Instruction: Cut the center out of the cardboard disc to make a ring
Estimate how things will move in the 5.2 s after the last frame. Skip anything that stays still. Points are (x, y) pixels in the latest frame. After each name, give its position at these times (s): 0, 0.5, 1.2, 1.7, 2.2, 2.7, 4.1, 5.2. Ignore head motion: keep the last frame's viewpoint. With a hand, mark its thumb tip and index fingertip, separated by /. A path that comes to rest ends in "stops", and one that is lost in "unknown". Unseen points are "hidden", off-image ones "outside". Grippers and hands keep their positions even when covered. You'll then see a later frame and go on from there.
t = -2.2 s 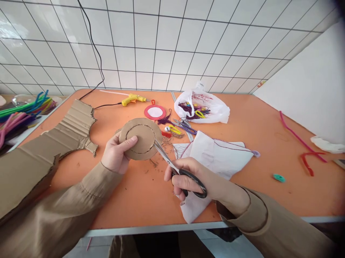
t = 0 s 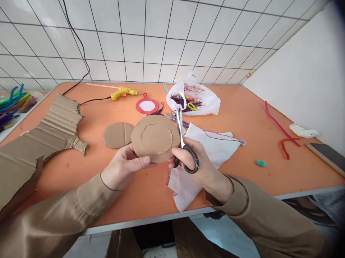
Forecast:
scored cardboard disc: (155, 138) (153, 154) (148, 162) (150, 153) (138, 141) (151, 151) (132, 137) (132, 138)
black-handled scissors: (182, 143) (180, 145) (175, 150) (179, 146) (177, 146) (177, 144) (172, 161) (173, 159)
left hand: (152, 157)/(154, 146) (149, 154)/(150, 145) (146, 145)/(150, 149) (153, 154)/(155, 145) (140, 141)/(139, 130) (149, 155)/(153, 147) (134, 142)/(134, 131) (135, 142)/(133, 132)
right hand: (169, 149)/(171, 153) (168, 149)/(180, 156) (164, 157)/(178, 162) (166, 151)/(176, 158) (166, 151)/(167, 150) (165, 151)/(169, 156) (161, 176)/(166, 172) (163, 173)/(168, 172)

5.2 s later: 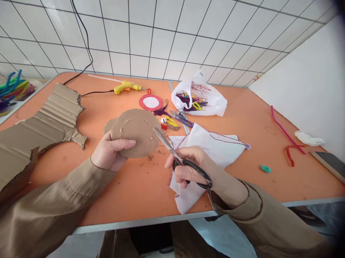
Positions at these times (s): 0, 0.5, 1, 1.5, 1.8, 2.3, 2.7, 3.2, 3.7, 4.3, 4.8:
scored cardboard disc: (136, 133) (137, 134) (137, 136) (136, 136) (137, 135) (139, 137) (137, 136) (138, 137) (135, 133) (136, 135) (160, 178)
black-handled scissors: (178, 158) (179, 157) (180, 161) (179, 160) (177, 158) (177, 161) (177, 160) (178, 158) (180, 159) (179, 160) (203, 191)
left hand: (139, 138)/(137, 127) (140, 140)/(138, 126) (135, 131)/(138, 122) (129, 124)/(137, 120) (129, 125)/(137, 120) (131, 127)/(139, 123) (131, 126)/(139, 122) (132, 126)/(139, 123) (126, 123)/(134, 118) (127, 122)/(134, 120) (150, 157)/(166, 156)
right hand: (167, 173)/(172, 172) (174, 167)/(170, 170) (170, 175)/(172, 173) (172, 170)/(170, 172) (180, 168)/(169, 172) (166, 181)/(168, 171) (164, 177)/(168, 171) (166, 174)/(175, 175) (184, 176)/(170, 173) (174, 177)/(168, 170) (187, 211)/(169, 186)

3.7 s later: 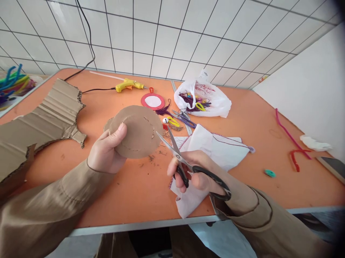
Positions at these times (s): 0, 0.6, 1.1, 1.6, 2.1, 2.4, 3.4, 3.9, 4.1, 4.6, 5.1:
scored cardboard disc: (136, 132) (136, 135) (162, 181) (162, 186) (151, 165) (154, 172) (152, 147) (151, 139) (145, 133) (158, 148) (140, 126)
black-handled scissors: (183, 161) (181, 162) (208, 196) (199, 214) (187, 191) (194, 199) (201, 190) (187, 160) (183, 141) (183, 179) (184, 140)
left hand: (127, 121)/(135, 117) (128, 121)/(136, 119) (152, 158)/(168, 158) (147, 163)/(163, 170) (140, 146)/(153, 140) (141, 151)/(154, 146) unknown
right hand: (189, 181)/(172, 175) (176, 181)/(169, 172) (191, 219)/(170, 189) outside/(163, 211) (166, 205)/(162, 182) (174, 218)/(164, 195) (182, 154)/(173, 180) (186, 167)/(178, 168) (177, 160)/(182, 153) (177, 163)/(168, 173) (191, 155)/(172, 141)

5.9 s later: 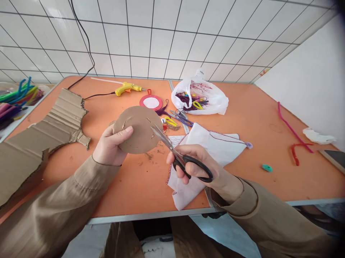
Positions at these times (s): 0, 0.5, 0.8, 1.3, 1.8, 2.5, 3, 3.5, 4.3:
scored cardboard disc: (138, 130) (139, 132) (139, 134) (139, 137) (140, 139) (140, 140) (138, 141) (138, 142) (138, 144)
black-handled scissors: (177, 155) (178, 153) (178, 154) (178, 158) (177, 160) (177, 161) stops
left hand: (134, 125)/(139, 119) (134, 125)/(139, 123) (136, 127)/(140, 123) (134, 123)/(138, 126) (135, 126)/(141, 128) (136, 126)/(142, 127) (135, 126)/(141, 129) (140, 130)/(144, 131) (137, 129)/(142, 131)
right hand: (184, 168)/(172, 165) (189, 164)/(171, 163) (187, 167)/(171, 165) (176, 175)/(171, 166) (173, 176)/(170, 166) (178, 178)/(171, 168) (180, 176)/(171, 170) (171, 181)/(171, 171) (172, 180)/(175, 174)

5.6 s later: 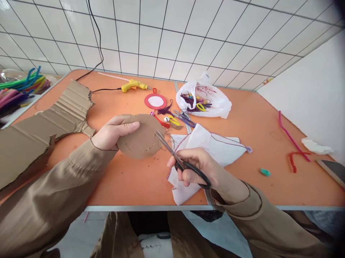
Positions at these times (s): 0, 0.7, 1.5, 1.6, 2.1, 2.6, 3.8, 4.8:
black-handled scissors: (178, 160) (179, 161) (177, 161) (178, 161) (177, 162) (177, 160) (179, 162) (177, 153)
left hand: (143, 122)/(146, 126) (145, 123)/(148, 126) (142, 121)/(144, 125) (143, 121)/(145, 126) (148, 127)/(150, 129) (145, 124)/(148, 127) (146, 125)/(150, 127) (141, 117)/(141, 121)
right hand: (181, 177)/(171, 168) (171, 177)/(175, 171) (183, 180)/(171, 171) (181, 180)/(170, 171) (171, 179)/(170, 172) (167, 178)/(174, 172) (183, 183)/(172, 173) (181, 169)/(169, 162)

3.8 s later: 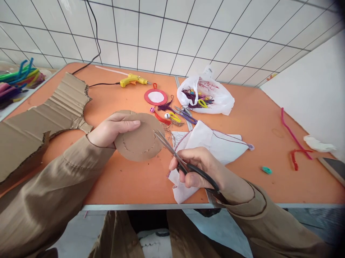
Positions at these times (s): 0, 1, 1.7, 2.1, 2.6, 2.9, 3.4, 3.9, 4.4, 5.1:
scored cardboard disc: (140, 137) (138, 129) (157, 139) (159, 137) (155, 143) (157, 141) (166, 125) (161, 138) (138, 111) (136, 113)
black-handled scissors: (180, 160) (179, 151) (184, 138) (187, 135) (182, 140) (186, 136) (194, 132) (190, 135) (176, 147) (167, 148)
left hand: (145, 121)/(150, 123) (140, 112)/(140, 117) (160, 132)/(158, 132) (151, 121)/(147, 131) (155, 126)/(148, 135) (156, 129)/(152, 134) (169, 146)/(164, 145) (159, 138)/(163, 136) (141, 111)/(138, 107) (139, 116)/(138, 104)
right hand: (185, 183)/(173, 171) (183, 168)/(170, 160) (171, 145)/(179, 148) (175, 144)/(181, 146) (171, 149)/(177, 150) (173, 143)/(181, 146) (181, 133)/(182, 137) (177, 141)/(181, 143) (188, 147)/(164, 157) (174, 150)/(157, 158)

